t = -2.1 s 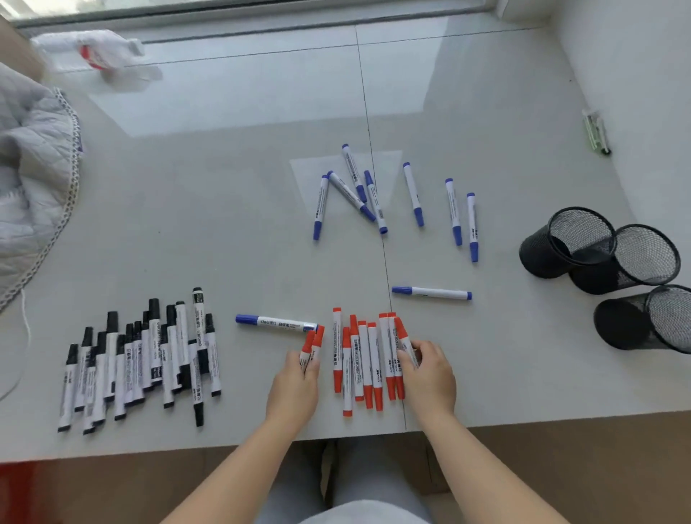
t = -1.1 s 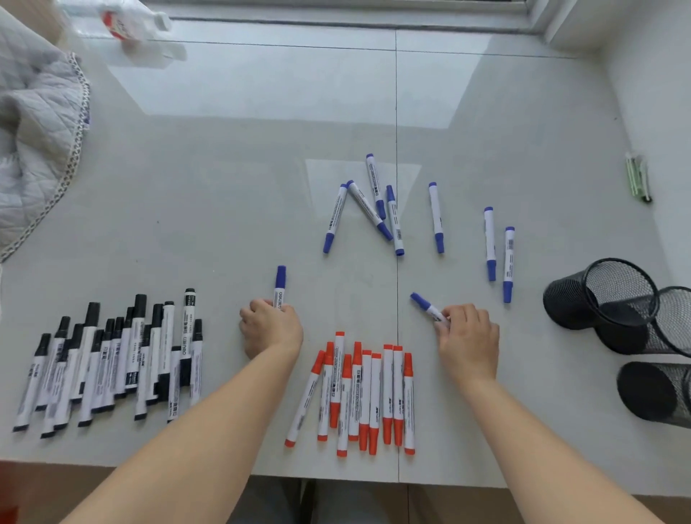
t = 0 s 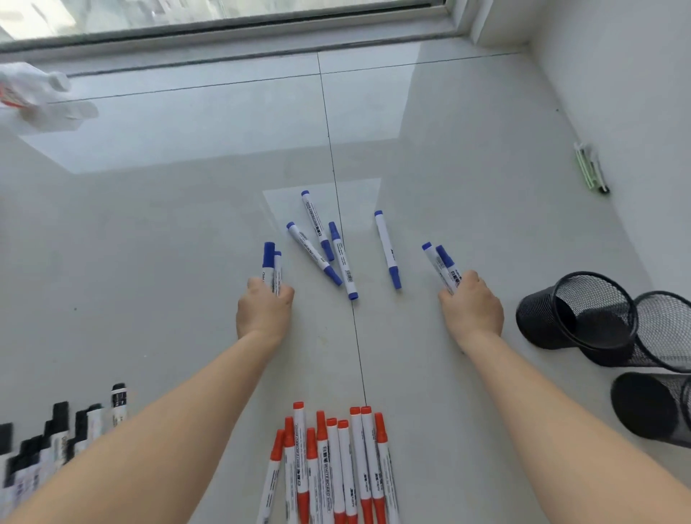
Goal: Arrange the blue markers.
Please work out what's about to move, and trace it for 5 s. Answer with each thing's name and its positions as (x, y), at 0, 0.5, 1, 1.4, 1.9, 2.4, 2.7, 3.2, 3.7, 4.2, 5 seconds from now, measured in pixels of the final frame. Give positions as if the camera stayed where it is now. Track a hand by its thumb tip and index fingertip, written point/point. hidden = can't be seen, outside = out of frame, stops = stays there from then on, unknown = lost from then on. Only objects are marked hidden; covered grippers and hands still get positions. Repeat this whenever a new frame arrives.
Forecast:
blue marker with thick cap: (268, 272) (430, 393) (451, 437) (438, 437) (446, 438) stops
blue marker: (278, 276) (443, 399) (462, 455) stops
blue marker: (450, 268) (491, 381) (479, 416) (480, 415) (492, 425) stops
pair of blue markers: (441, 270) (492, 393) (488, 435) (474, 446) hidden hidden hidden (482, 460) stops
pair of blue markers: (315, 240) (315, 240) (315, 240) (315, 240) (315, 240) (317, 241) (324, 236) (322, 272) (427, 385) (422, 428) (439, 461)
pair of blue markers: (366, 255) (366, 255) (366, 255) (366, 255) (366, 255) (361, 238) (387, 231) (455, 305) (564, 427) (520, 430) (520, 449)
left hand: (279, 284)/(268, 292) (448, 416)/(439, 416) (448, 442)/(429, 420) (440, 434)/(425, 412) (323, 300)/(318, 296) (306, 244)/(323, 216) (304, 230)/(308, 220) (295, 290)/(296, 294) (408, 400)/(407, 408) (428, 445)/(421, 452) (520, 384)/(494, 339)
right hand: (451, 288)/(464, 287) (490, 409)/(499, 386) (474, 437)/(507, 399) (488, 431)/(515, 401) (420, 326)/(430, 301) (356, 255)/(379, 220) (390, 252)/(403, 239) (459, 333)/(460, 333) (573, 444)/(555, 451) (521, 450)/(531, 408) (655, 450)/outside

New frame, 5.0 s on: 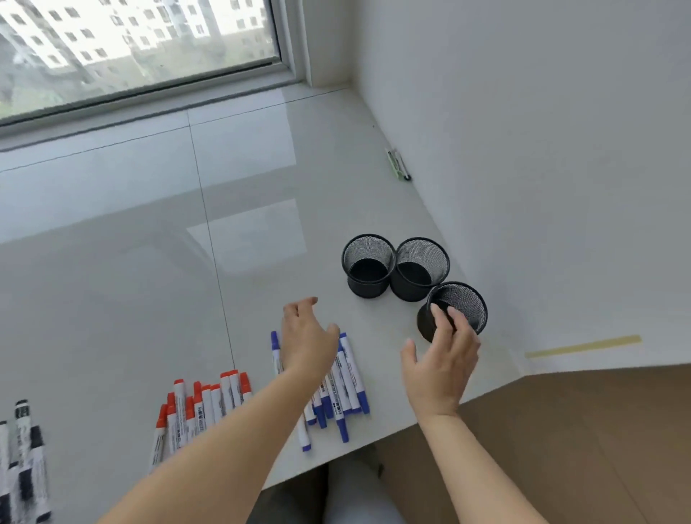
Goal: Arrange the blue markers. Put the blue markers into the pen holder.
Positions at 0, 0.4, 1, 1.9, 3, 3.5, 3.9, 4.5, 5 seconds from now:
black mesh pen holder: (368, 266) (367, 264) (280, 278) (119, 341) (117, 351) stops
black mesh pen holder: (453, 311) (454, 313) (394, 288) (213, 299) (204, 315) stops
black mesh pen holder: (419, 269) (419, 269) (419, 269) (419, 269) (415, 281) (390, 269) (273, 307) (283, 331) (283, 331)
left hand: (328, 322)/(312, 296) (380, 293)/(346, 255) (302, 303)/(266, 265) (148, 347)/(100, 329) (258, 366)/(251, 334) (276, 362)/(263, 332) (274, 363)/(261, 335) (270, 362)/(259, 340) (297, 384)/(276, 358)
right hand: (410, 342)/(436, 309) (425, 326)/(483, 309) (352, 310)/(403, 288) (194, 322)/(221, 288) (390, 301)/(430, 289) (366, 272)/(408, 252) (267, 304)/(290, 269) (320, 315)/(335, 284) (358, 362)/(363, 338)

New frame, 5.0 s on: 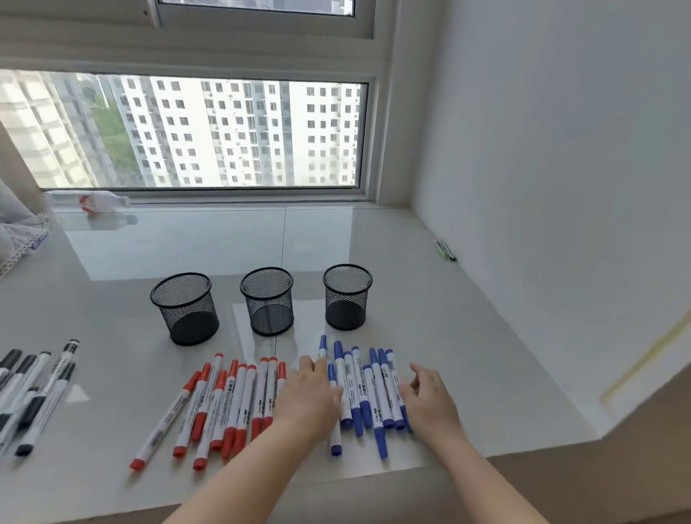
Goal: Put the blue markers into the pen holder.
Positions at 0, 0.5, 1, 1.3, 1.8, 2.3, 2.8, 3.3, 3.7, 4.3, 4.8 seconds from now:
blue marker with thick cap: (342, 384) (342, 384) (342, 384) (342, 384) (342, 384) (342, 384) (342, 384) (342, 384) (342, 384) (343, 385) (332, 360)
blue marker: (353, 394) (353, 394) (353, 394) (353, 394) (353, 394) (353, 394) (353, 394) (353, 394) (353, 394) (354, 398) (336, 370)
blue marker: (381, 387) (380, 387) (385, 358) (406, 325) (379, 226) (366, 268) (360, 288) (353, 297) stops
pair of blue markers: (369, 401) (369, 401) (369, 401) (369, 401) (369, 401) (369, 401) (369, 401) (369, 401) (369, 401) (370, 394) (386, 362)
pair of blue markers: (329, 389) (325, 362) (323, 351) (321, 332) (294, 235) (313, 223) (326, 260) (328, 281) stops
pair of blue markers: (395, 389) (392, 375) (393, 361) (415, 346) (381, 234) (371, 269) (364, 289) (361, 298) stops
left hand: (337, 379)/(321, 353) (316, 382)/(315, 362) (316, 367)/(313, 359) (318, 346)/(317, 351) (306, 242)/(302, 268) (326, 227)/(331, 246) (337, 265)/(341, 278) (341, 275)/(325, 266) (337, 354)/(324, 339) (353, 369)/(318, 360) (330, 372)/(319, 367)
right hand: (404, 376)/(410, 359) (384, 375)/(400, 369) (396, 372)/(405, 367) (401, 355)/(406, 358) (354, 234)/(350, 244) (348, 281)/(347, 285) (354, 275)/(357, 283) (372, 269)/(379, 267) (375, 358)/(375, 361) (369, 363)/(380, 368) (381, 355)/(386, 363)

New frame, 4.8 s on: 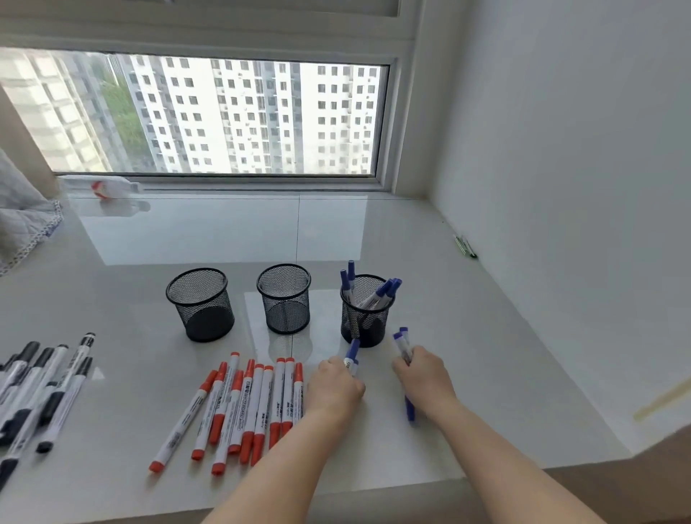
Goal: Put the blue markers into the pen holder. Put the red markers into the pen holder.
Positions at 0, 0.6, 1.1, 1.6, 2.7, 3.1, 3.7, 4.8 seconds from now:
pair of red markers: (197, 416) (197, 416) (197, 416) (197, 416) (197, 416) (197, 416) (223, 397) (188, 372)
red marker: (298, 394) (298, 394) (298, 394) (298, 394) (298, 394) (298, 394) (272, 431) (309, 390)
blue marker with thick cap: (350, 362) (344, 365) (340, 362) (310, 243) (352, 291) (358, 297) stops
blue marker: (354, 373) (348, 403) (347, 397) (328, 266) (359, 304) hidden hidden hidden
pair of blue markers: (406, 367) (401, 272) (384, 291) stops
left hand: (348, 375)/(336, 368) (346, 368)/(336, 367) (345, 365)/(337, 370) (331, 237)/(333, 232) (361, 278)/(347, 255) (349, 293)/(337, 265) (210, 382)/(195, 372) (178, 380)/(169, 386)
right hand: (401, 359)/(406, 368) (394, 247)/(383, 255) (373, 298)/(392, 273) (356, 319)/(376, 286) (358, 320)/(388, 289) (381, 329)/(413, 293) (290, 387)/(300, 381) (311, 363)/(320, 362)

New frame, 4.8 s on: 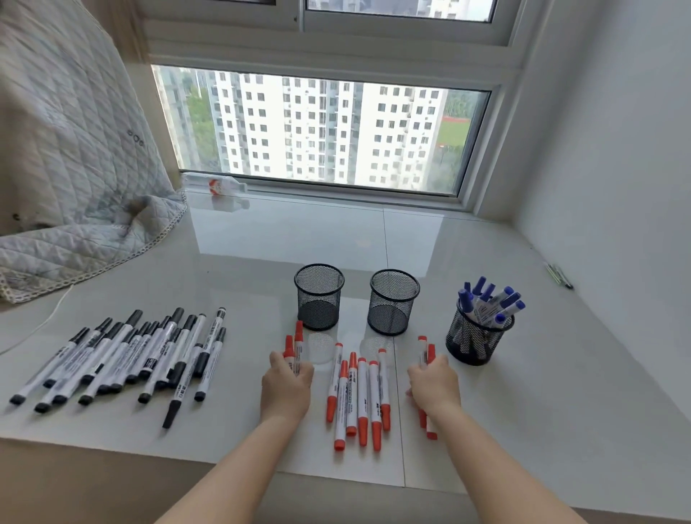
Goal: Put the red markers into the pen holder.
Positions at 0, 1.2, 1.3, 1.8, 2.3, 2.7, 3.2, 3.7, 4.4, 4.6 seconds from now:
pair of red markers: (293, 357) (302, 321) (317, 301) (384, 266) (379, 297) (384, 308) stops
red marker: (431, 389) (415, 291) (416, 293) (430, 298) (429, 301) (413, 315) stops
bunch of three red markers: (342, 395) (342, 395) (342, 395) (342, 395) (342, 395) (342, 395) (347, 392) (343, 378) (337, 376) (337, 374)
bunch of three red markers: (375, 400) (375, 400) (375, 400) (375, 400) (375, 400) (375, 400) (374, 403) (375, 389) (372, 379) (364, 379)
left hand: (302, 360)/(294, 364) (312, 316)/(317, 330) (328, 296)/(330, 317) (390, 243)/(398, 265) (393, 285)/(390, 292) (346, 332)/(341, 327) (356, 369)/(331, 354) (346, 370)/(322, 368) (340, 367)/(323, 369) (343, 364)/(324, 371)
right hand: (416, 366)/(423, 367) (402, 279)/(400, 293) (404, 286)/(402, 300) (422, 289)/(421, 287) (422, 290)/(424, 285) (406, 338)/(405, 328) (368, 374)/(386, 367) (382, 374)/(395, 373) (364, 377)/(379, 378) (359, 370)/(373, 373)

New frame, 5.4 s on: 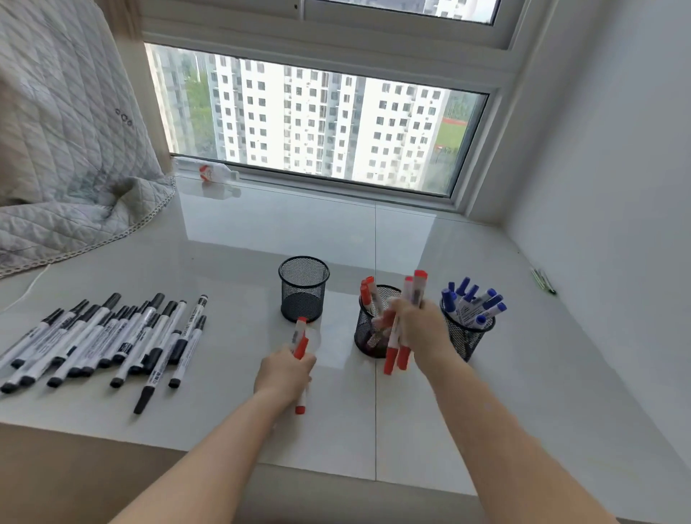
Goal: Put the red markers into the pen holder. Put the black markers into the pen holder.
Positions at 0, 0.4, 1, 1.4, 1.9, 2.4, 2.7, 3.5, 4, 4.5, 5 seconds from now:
black mesh pen holder: (303, 288) (303, 288) (303, 288) (303, 288) (303, 288) (303, 288) (303, 288) (303, 288) (303, 288) (308, 286) (298, 302)
bunch of three red markers: (300, 362) (290, 365) (334, 282) (352, 266) (372, 289) (367, 290) (373, 316) (382, 313) stops
bunch of three red markers: (405, 322) (411, 280) (403, 301) (400, 312) (394, 315) (389, 317) (388, 317) (408, 317) stops
left hand: (305, 356)/(304, 361) (302, 341)/(301, 350) (344, 252)/(344, 266) (350, 237)/(352, 250) (384, 283)/(376, 289) (368, 280)/(369, 243) (370, 270)/(379, 281) (363, 296)/(356, 280) (204, 340)/(203, 324) (150, 333)/(140, 319) (146, 330)/(132, 318)
right hand: (390, 303)/(387, 307) (407, 258)/(398, 262) (389, 293)/(394, 305) (398, 294)/(397, 293) (399, 295)/(392, 295) (392, 298)/(386, 298) (397, 294)/(389, 295) (399, 292)/(408, 284) (289, 313)/(327, 293) (286, 297)/(327, 283) (279, 321)/(334, 292)

